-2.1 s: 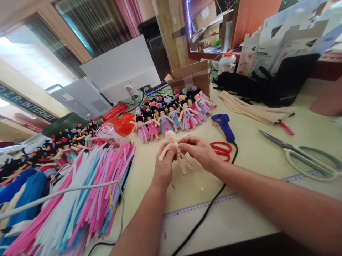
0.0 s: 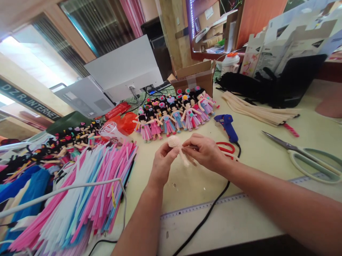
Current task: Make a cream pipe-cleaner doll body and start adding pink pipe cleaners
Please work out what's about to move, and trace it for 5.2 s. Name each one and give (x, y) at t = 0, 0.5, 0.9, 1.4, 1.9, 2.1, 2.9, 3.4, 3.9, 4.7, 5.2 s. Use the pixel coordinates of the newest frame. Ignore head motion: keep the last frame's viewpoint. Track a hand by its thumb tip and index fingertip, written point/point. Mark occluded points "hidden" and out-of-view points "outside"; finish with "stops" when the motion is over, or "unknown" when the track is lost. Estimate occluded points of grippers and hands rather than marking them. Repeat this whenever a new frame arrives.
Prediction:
left hand: (180, 149)/(179, 144) (180, 149)/(177, 142) (181, 151)/(178, 141) (183, 154)/(180, 143) (181, 152)/(176, 141) (181, 150)/(176, 141) (180, 149)/(178, 146) (179, 152)/(178, 145) (184, 151)/(181, 150) stops

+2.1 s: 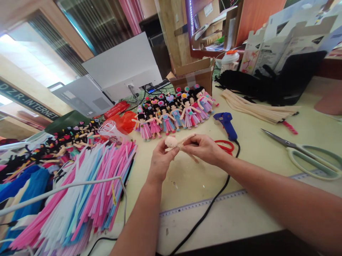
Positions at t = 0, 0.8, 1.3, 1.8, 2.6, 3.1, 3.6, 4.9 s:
left hand: (180, 148)/(175, 139) (179, 147)/(178, 144) (178, 150)/(178, 143) (183, 149)/(181, 148) stops

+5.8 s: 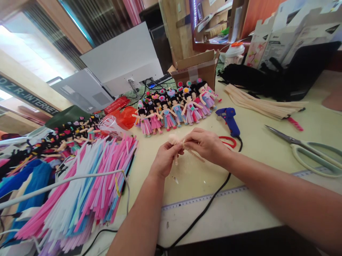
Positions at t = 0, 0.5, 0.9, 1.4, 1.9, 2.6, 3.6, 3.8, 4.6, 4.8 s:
cream pipe-cleaner doll body: (179, 144) (181, 145) (181, 141) (179, 146) (180, 147) (179, 143) (174, 143) (174, 144) (169, 141) (168, 140)
left hand: (185, 144)/(182, 147) (184, 148)/(181, 150) (182, 141)/(179, 142) (180, 146)/(180, 143) (181, 150)/(181, 142) (180, 145)/(178, 135) (182, 141)/(180, 140) (181, 142)/(177, 136) (175, 138)/(169, 134) (173, 138)/(167, 134)
right hand: (185, 143)/(184, 146) (184, 150)/(189, 154) (184, 144)/(188, 148) (185, 147)/(183, 151) (183, 150)/(187, 154) (184, 144)/(182, 149) (183, 146)/(180, 149) (184, 144)/(182, 147) (182, 149)/(178, 149) (187, 139)/(183, 140)

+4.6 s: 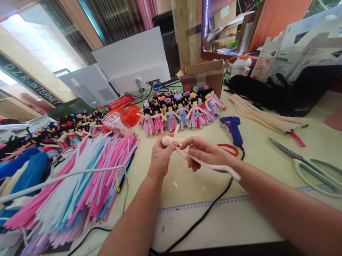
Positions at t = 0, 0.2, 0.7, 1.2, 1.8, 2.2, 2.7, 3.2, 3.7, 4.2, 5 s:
cream pipe-cleaner doll body: (173, 143) (171, 142) (181, 144) (181, 143) (182, 144) (181, 146) (180, 146) (180, 146) (181, 146) (181, 146) (182, 150)
left hand: (179, 141)/(173, 136) (177, 140)/(171, 136) (188, 144)/(181, 138) (189, 144)/(182, 138) (189, 146)/(182, 139) (187, 149)/(181, 138) (184, 141)/(181, 144) (184, 146)/(179, 142) (185, 149)/(178, 140) (188, 151)/(180, 144) (187, 154)/(184, 149)
right hand: (186, 152)/(182, 151) (191, 143)/(187, 143) (188, 145)/(187, 146) (187, 144)/(186, 148) (186, 143)/(191, 146) (184, 148)/(186, 150) (188, 147)/(185, 150) (187, 146)/(182, 147) (185, 147)/(188, 151) (187, 146)/(191, 151) (186, 150)/(186, 154)

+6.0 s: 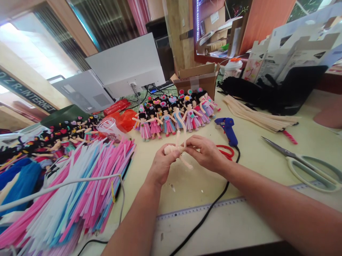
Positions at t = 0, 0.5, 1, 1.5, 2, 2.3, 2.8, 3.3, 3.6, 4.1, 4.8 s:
left hand: (183, 151)/(178, 149) (184, 153)/(177, 149) (183, 155)/(179, 150) (182, 150)/(173, 143) (180, 146)/(180, 155) (181, 150)/(179, 155) (183, 149)/(178, 150) (185, 147)/(177, 147) (186, 150)/(178, 149) (187, 152)/(179, 150) (183, 153)/(175, 146)

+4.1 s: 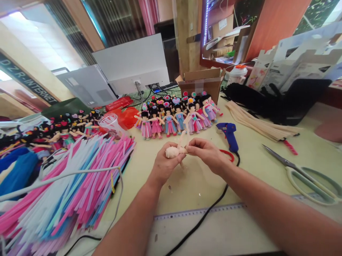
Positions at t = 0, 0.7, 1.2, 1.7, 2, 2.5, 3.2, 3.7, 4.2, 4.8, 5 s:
left hand: (187, 155)/(180, 152) (183, 155)/(176, 148) (185, 148)/(180, 154) (185, 154)/(180, 154) (185, 156)/(179, 153) (180, 163)/(179, 157) (181, 148)/(180, 154) (186, 154)/(181, 154) (185, 157)/(180, 154) (177, 144)/(179, 157) (179, 144)/(181, 155)
right hand: (185, 149)/(189, 151) (182, 153)/(185, 155) (183, 150)/(184, 151) (184, 149)/(186, 151) (185, 149)/(189, 152) (182, 159)/(182, 160) (185, 150)/(187, 151) (184, 150)/(187, 153) (184, 153)/(188, 154) (187, 149)/(188, 151) (186, 152)/(185, 155)

